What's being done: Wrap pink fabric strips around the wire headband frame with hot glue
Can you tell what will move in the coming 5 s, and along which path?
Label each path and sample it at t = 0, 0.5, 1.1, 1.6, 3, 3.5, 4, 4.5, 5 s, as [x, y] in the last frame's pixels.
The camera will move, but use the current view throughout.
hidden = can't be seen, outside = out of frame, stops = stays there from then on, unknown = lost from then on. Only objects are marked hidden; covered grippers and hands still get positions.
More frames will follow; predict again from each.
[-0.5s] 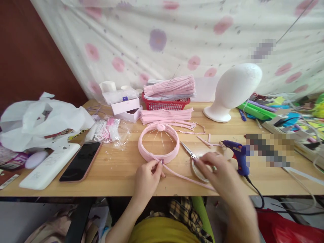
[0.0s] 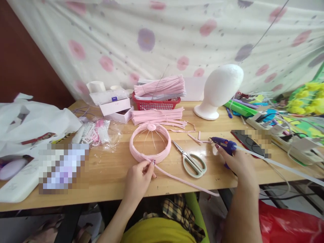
blue hot glue gun: [226, 146] [210, 153] [180, 166] [179, 166] [191, 158] stops
long pink fuzzy strip: [182, 181] [183, 182] [173, 177] [172, 177] [176, 179] stops

